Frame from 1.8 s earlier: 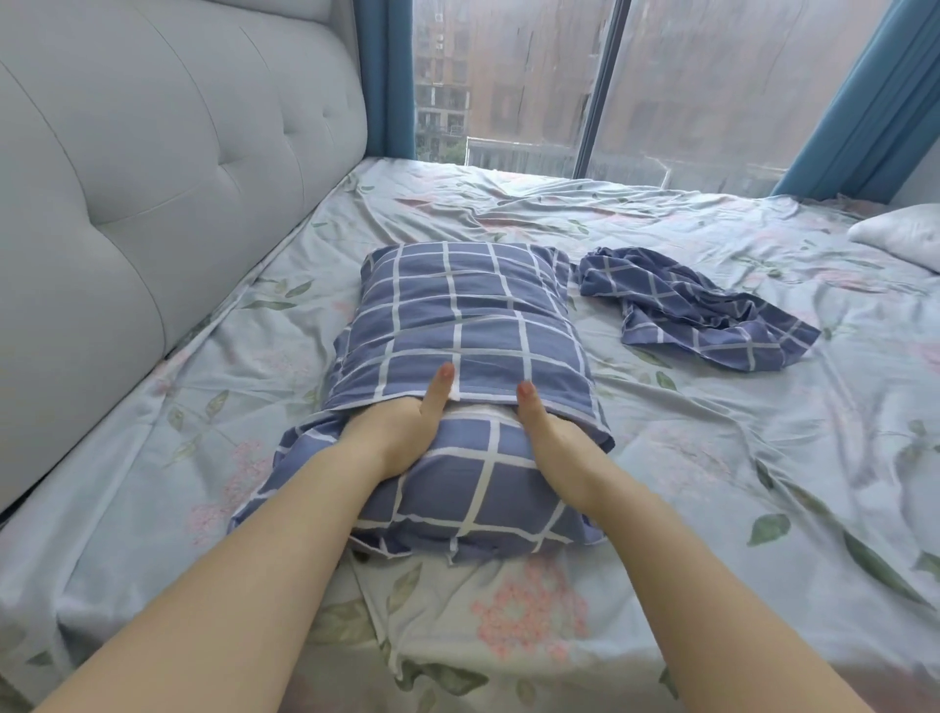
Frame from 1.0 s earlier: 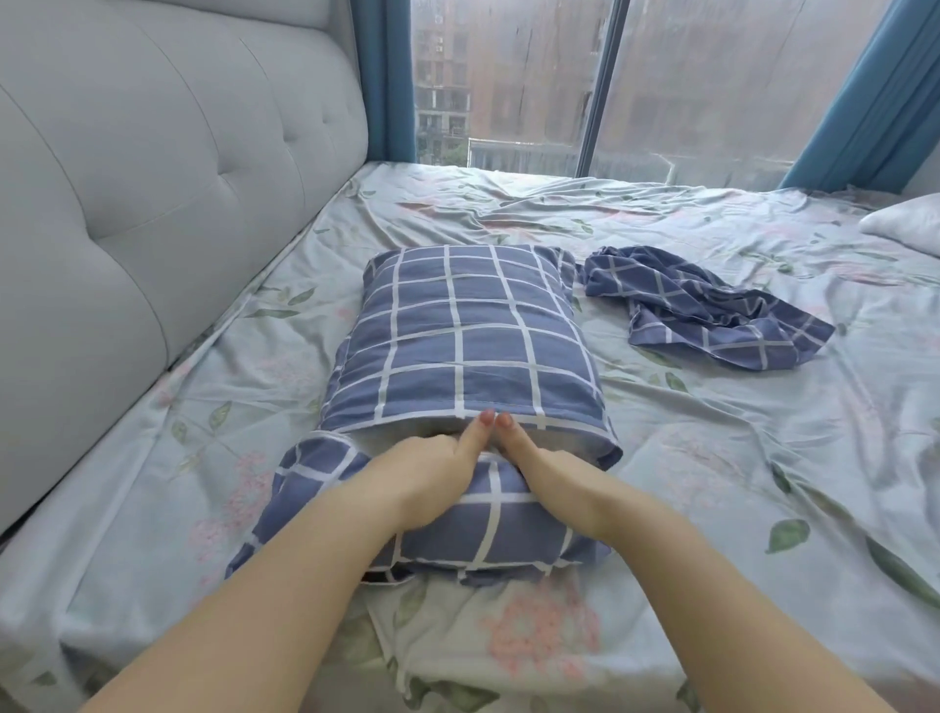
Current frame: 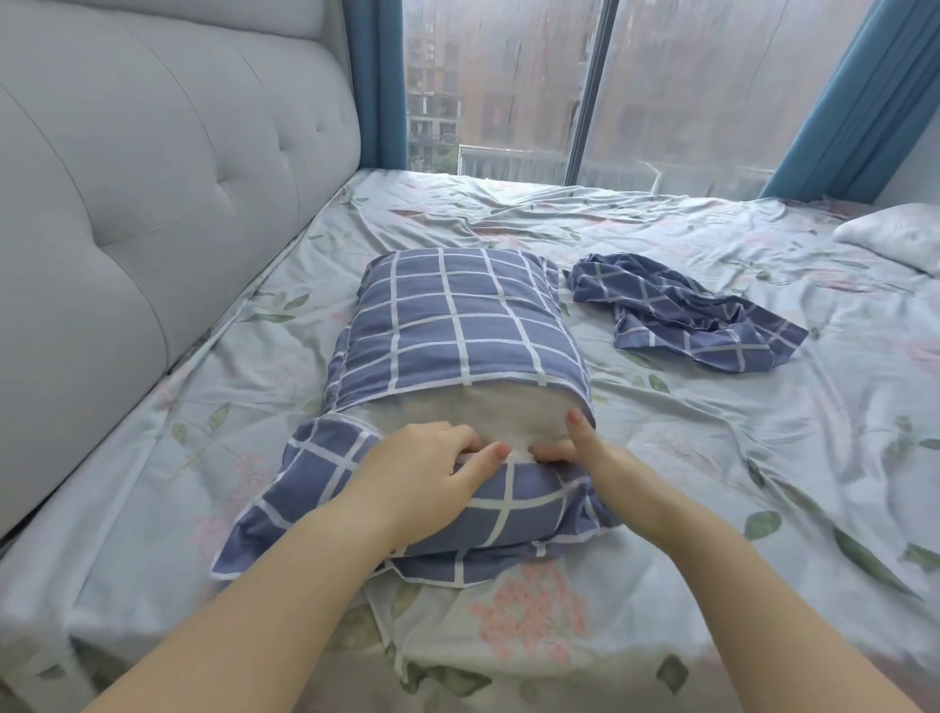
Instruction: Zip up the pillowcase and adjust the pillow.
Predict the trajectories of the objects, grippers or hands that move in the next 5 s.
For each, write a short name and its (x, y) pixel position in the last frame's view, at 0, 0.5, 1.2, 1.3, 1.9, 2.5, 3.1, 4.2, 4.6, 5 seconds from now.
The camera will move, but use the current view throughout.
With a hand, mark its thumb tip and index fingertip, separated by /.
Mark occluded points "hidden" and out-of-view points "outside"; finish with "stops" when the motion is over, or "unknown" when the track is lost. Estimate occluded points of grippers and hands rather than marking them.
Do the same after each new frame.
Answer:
pillow in blue checked pillowcase: (455, 394) (455, 375) (459, 385) (448, 386) (432, 401) (425, 411) (412, 418) (429, 424) (419, 421) (415, 410)
left hand: (505, 444)/(475, 466) (486, 391)/(466, 378) (476, 422)/(455, 446) (456, 394)/(441, 418) (436, 400)/(427, 414) (423, 436)/(421, 438) (485, 458)/(488, 432) (488, 445)/(486, 406) (452, 449)/(393, 411) (403, 394)/(353, 372)
right hand: (571, 406)/(522, 451) (543, 376)/(506, 397) (611, 365)/(535, 436) (586, 364)/(518, 451) (505, 433)/(468, 451) (490, 458)/(516, 483) (514, 412)/(502, 378) (574, 432)/(567, 445) (550, 385)/(558, 379) (511, 375)/(524, 347)

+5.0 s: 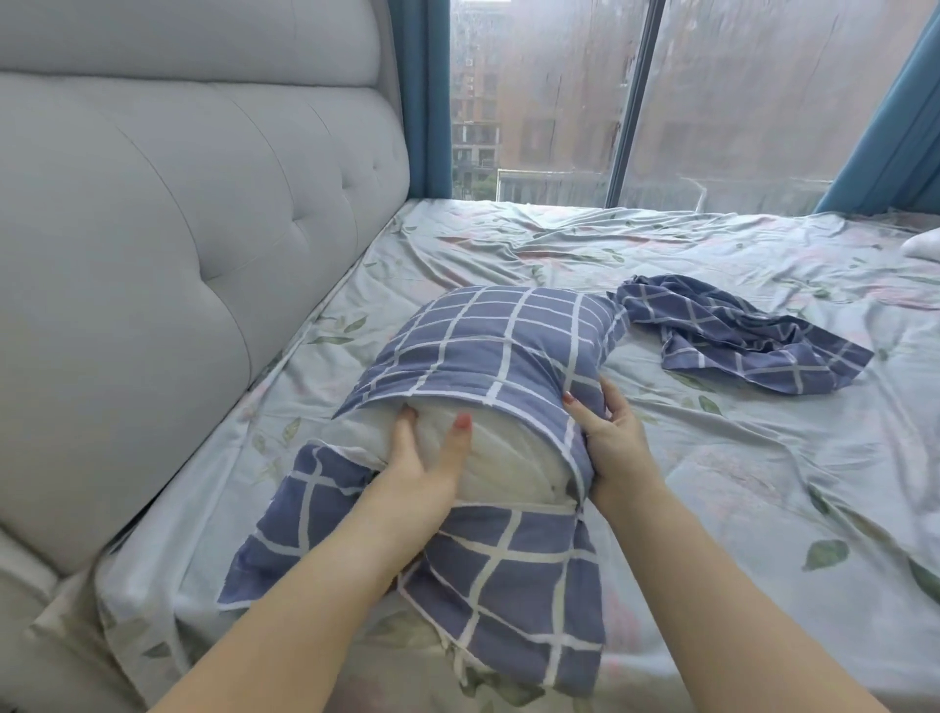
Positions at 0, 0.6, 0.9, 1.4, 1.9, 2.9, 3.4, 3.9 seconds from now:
pillow in blue checked pillowcase: (473, 426) (541, 453) (526, 453) (545, 453) (547, 459) (555, 465) stops
left hand: (469, 411)/(418, 391) (317, 391)/(314, 383) (422, 394)/(396, 366) (488, 410)/(454, 400) (458, 405)/(398, 393) (414, 378)/(394, 379) (447, 442)/(449, 450) (435, 464)/(428, 473)
right hand: (562, 395)/(574, 368) (564, 473)/(554, 497) (575, 436)/(572, 397) (614, 423)/(610, 394) (702, 418)/(736, 454) (547, 464)/(556, 407) (547, 471)/(545, 408) (546, 464)/(547, 417)

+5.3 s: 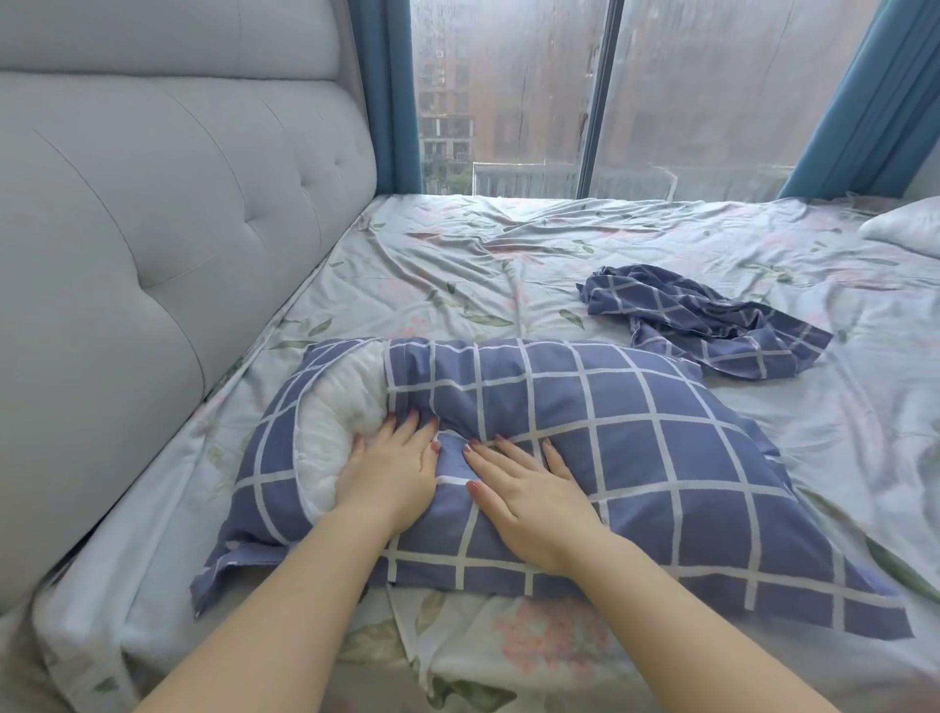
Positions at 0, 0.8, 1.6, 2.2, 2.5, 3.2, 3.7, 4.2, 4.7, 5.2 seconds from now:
pillow in blue checked pillowcase: (521, 463) (517, 466) (512, 467) (533, 462) (522, 448) (487, 447) (505, 454) (518, 456) (529, 470) (507, 502)
left hand: (430, 439)/(432, 408) (452, 415)/(442, 382) (385, 416)/(364, 407) (295, 427)/(268, 444) (300, 424)/(283, 447) (327, 412)/(315, 430) (253, 444)/(256, 484) (300, 437)/(304, 465) (296, 421)/(279, 454) (287, 390)/(289, 369)
right hand: (472, 476)/(459, 440) (635, 436)/(640, 406) (534, 446)/(532, 412) (423, 433)/(402, 390) (293, 406)/(284, 400) (342, 418)/(324, 474) (343, 427)/(315, 488) (343, 487)/(345, 545) (418, 415)/(454, 479) (382, 497)/(435, 555)

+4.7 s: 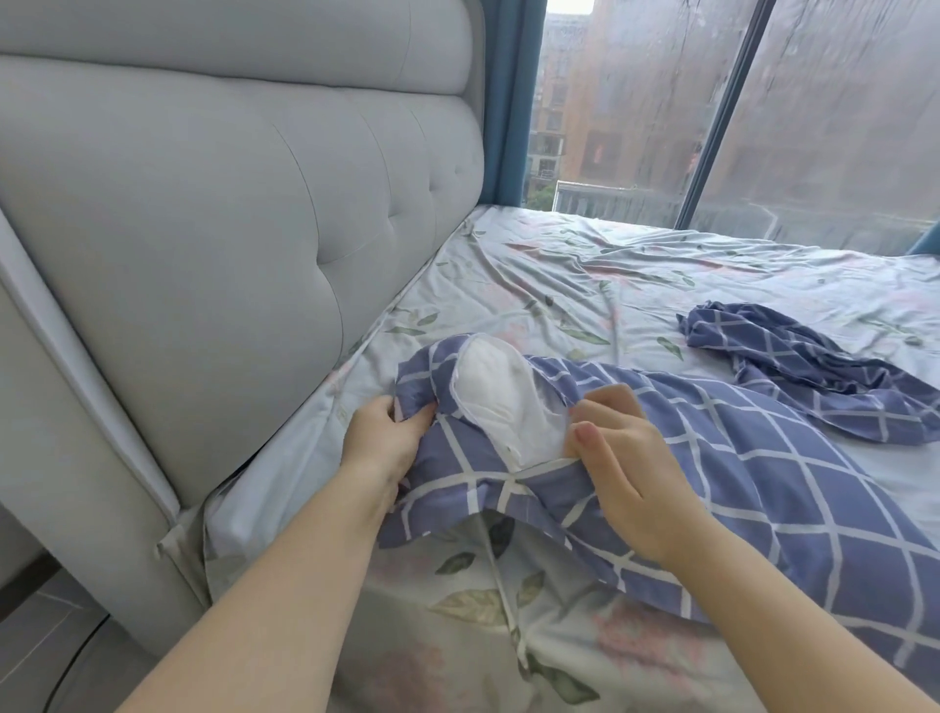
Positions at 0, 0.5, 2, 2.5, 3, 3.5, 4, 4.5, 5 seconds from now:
pillow in blue checked pillowcase: (661, 478) (645, 501) (638, 504) (629, 500) (619, 500) (627, 504) (621, 504) (626, 500) (649, 500)
left hand: (434, 397)/(419, 423) (448, 368)/(437, 351) (491, 411)/(486, 378) (559, 446)/(519, 424) (547, 425)/(528, 428) (543, 420)/(534, 393) (553, 432)/(492, 427) (527, 394)/(531, 422) (556, 404)/(543, 402)
right hand: (583, 406)/(589, 472) (557, 468)/(575, 533) (609, 448)/(591, 423) (584, 476)/(562, 445) (657, 454)/(652, 422) (612, 483)/(605, 447) (786, 470)/(826, 451) (927, 446)/(896, 486) (875, 460)/(890, 464)

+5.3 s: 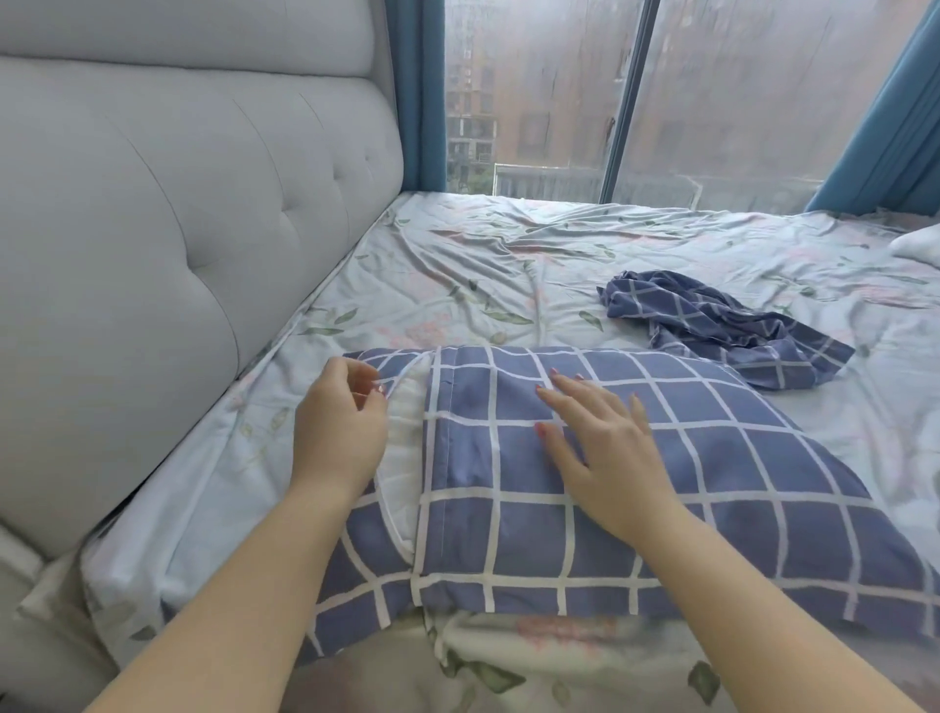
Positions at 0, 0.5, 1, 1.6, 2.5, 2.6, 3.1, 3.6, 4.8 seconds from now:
pillow in blue checked pillowcase: (573, 478) (573, 476) (559, 476) (543, 470) (558, 463) (568, 460) (569, 472) (571, 472) (555, 474)
left hand: (377, 384)/(372, 376) (348, 453)/(338, 488) (315, 438)/(298, 464) (333, 435)/(333, 469) (370, 402)/(384, 439) (379, 374)/(391, 423) (355, 398)/(354, 431) (391, 408)/(358, 421) (381, 426)/(365, 446)
right hand: (539, 420)/(534, 386) (415, 435)/(388, 441) (403, 417)/(360, 434) (395, 424)/(393, 442) (428, 383)/(385, 455) (468, 373)/(419, 443) (475, 387)/(405, 467) (421, 437)/(401, 500) (392, 495)/(407, 495)

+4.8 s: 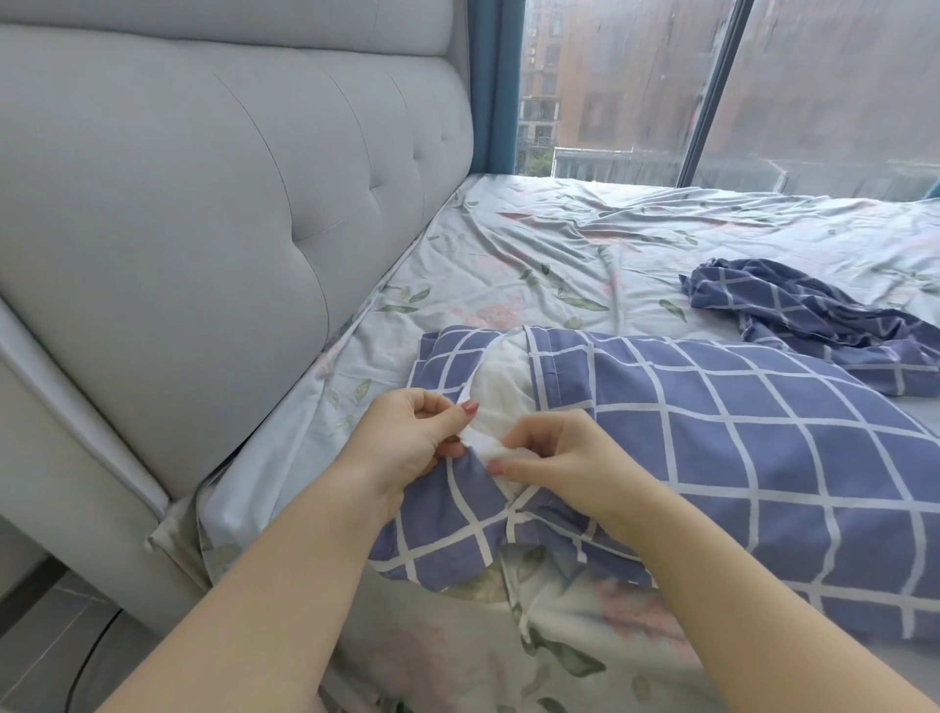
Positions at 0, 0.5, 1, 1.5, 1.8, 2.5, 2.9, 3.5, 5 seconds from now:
left hand: (477, 401)/(461, 420) (478, 385)/(462, 402) (472, 386)/(459, 404) (472, 382)/(458, 399) (467, 375)/(458, 395) (485, 380)/(475, 392) (500, 401)/(491, 416) (503, 408)/(495, 424) (505, 408)/(485, 434)
right hand: (487, 470)/(501, 472) (522, 382)/(529, 414) (515, 440)/(501, 416) (540, 394)/(539, 393) (549, 363)/(505, 393) (560, 333)/(459, 425) (496, 376)/(456, 442) (492, 385)/(477, 443) (521, 384)/(464, 376)

